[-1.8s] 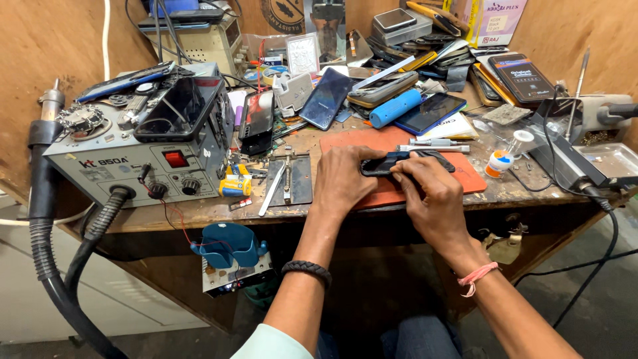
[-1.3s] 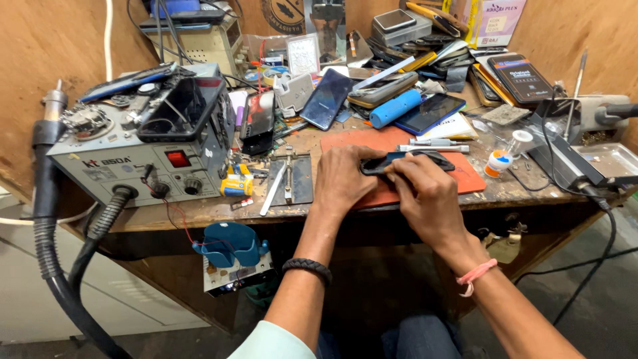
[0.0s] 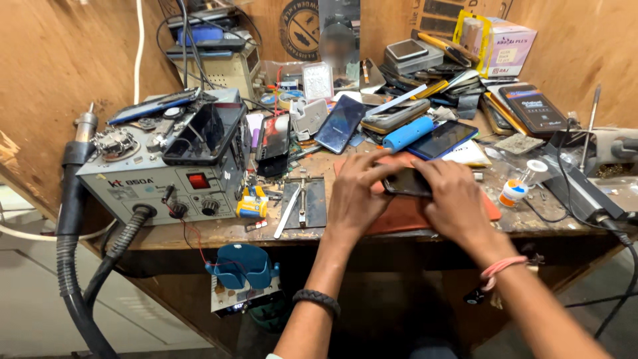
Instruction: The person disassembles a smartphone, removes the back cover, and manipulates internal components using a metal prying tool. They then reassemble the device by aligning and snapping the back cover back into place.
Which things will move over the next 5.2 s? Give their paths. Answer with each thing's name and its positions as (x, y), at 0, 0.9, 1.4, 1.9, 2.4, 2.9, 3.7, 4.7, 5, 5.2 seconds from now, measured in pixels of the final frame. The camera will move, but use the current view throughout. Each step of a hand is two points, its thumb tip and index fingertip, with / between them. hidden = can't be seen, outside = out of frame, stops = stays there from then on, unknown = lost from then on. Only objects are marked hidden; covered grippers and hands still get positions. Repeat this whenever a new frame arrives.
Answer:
black smartphone with exposed back: (414, 182) (418, 174) (417, 175) (414, 176) (409, 176) (408, 176) (415, 175) (400, 170) (396, 166) (392, 165)
left hand: (389, 184)/(401, 159) (397, 182)/(405, 181) (388, 169)/(406, 189) (383, 169)/(397, 193) (385, 174)/(387, 191) (383, 172)/(385, 187) (377, 170)/(393, 192) (375, 158)/(379, 170) (407, 183)/(397, 172) (399, 183)/(394, 165)
right hand: (431, 192)/(414, 157) (419, 196)/(423, 155) (409, 198)/(425, 156) (422, 197)/(425, 152) (421, 199)/(423, 157) (419, 199)/(422, 158) (407, 195)/(421, 143) (409, 188)/(413, 169) (410, 195)/(407, 172) (414, 208)/(404, 172)

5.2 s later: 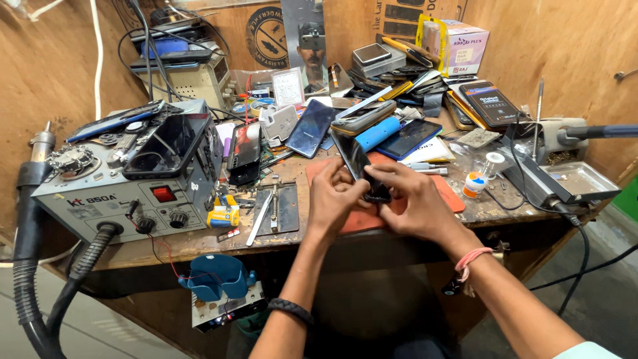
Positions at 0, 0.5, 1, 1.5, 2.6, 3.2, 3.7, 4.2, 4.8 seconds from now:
black smartphone with exposed back: (359, 166) (379, 156) (386, 150) (385, 151) (359, 193) (354, 194) stops
silver precision screwdriver: (420, 166) hidden hidden hidden (404, 166) (434, 135) (420, 157) stops
left hand: (366, 182)/(362, 165) (393, 207)/(369, 142) (364, 191)/(358, 149) (368, 190)/(357, 149) (337, 180)/(330, 164) (386, 210)/(380, 183) (389, 210)/(383, 184) (392, 217)/(385, 184) (392, 216)/(385, 184)
right hand: (383, 205)/(370, 172) (410, 141)/(372, 155) (416, 137)/(370, 148) (413, 139)/(374, 145) (406, 170)/(397, 165) (445, 115)/(448, 115) (420, 147)/(432, 134) (415, 150)/(435, 116) (406, 156)/(424, 122)

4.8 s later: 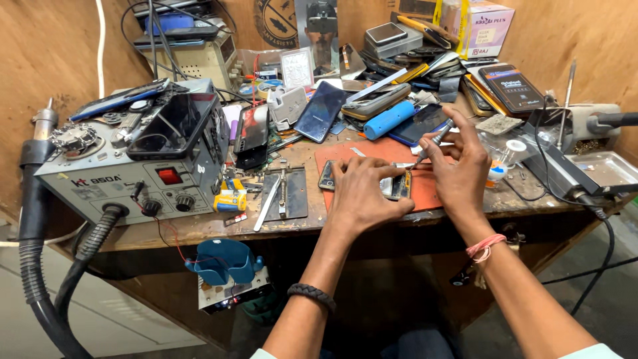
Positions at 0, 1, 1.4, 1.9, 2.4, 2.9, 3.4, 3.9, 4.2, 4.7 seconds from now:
silver precision screwdriver: (433, 145) (426, 144) (416, 142) (425, 141) stops
right hand: (423, 143)/(444, 108) (409, 143)/(421, 115) (408, 146)/(411, 106) (417, 142)/(428, 106) (414, 148)/(427, 104) (425, 150)/(427, 105) (415, 147)/(426, 109) (410, 149)/(425, 110) (406, 151)/(424, 110) (421, 144)/(428, 107)

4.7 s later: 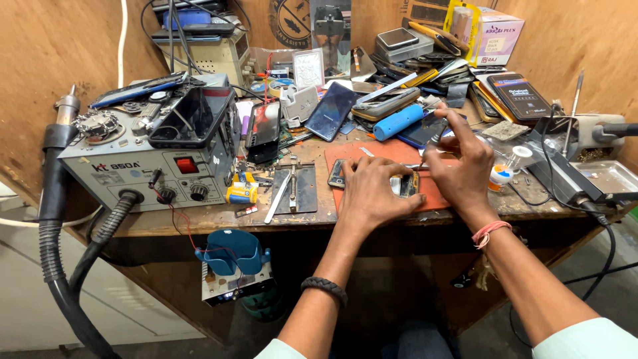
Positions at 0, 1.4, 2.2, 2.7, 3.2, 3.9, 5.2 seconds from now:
silver precision screwdriver: (433, 145) (434, 147) (434, 146) (434, 146) (440, 141) (427, 145) (447, 134)
left hand: (421, 202)/(408, 173) (386, 178)/(399, 169) (390, 181)/(406, 170) (392, 179)/(409, 168) (405, 178)/(403, 167) (407, 176)/(399, 169) (343, 197)/(342, 141)
right hand: (431, 145)/(439, 110) (446, 145)/(445, 109) (441, 147)/(446, 107) (432, 148)/(442, 111) (440, 139)/(453, 113) (428, 145)/(437, 117) (447, 129)/(469, 106)

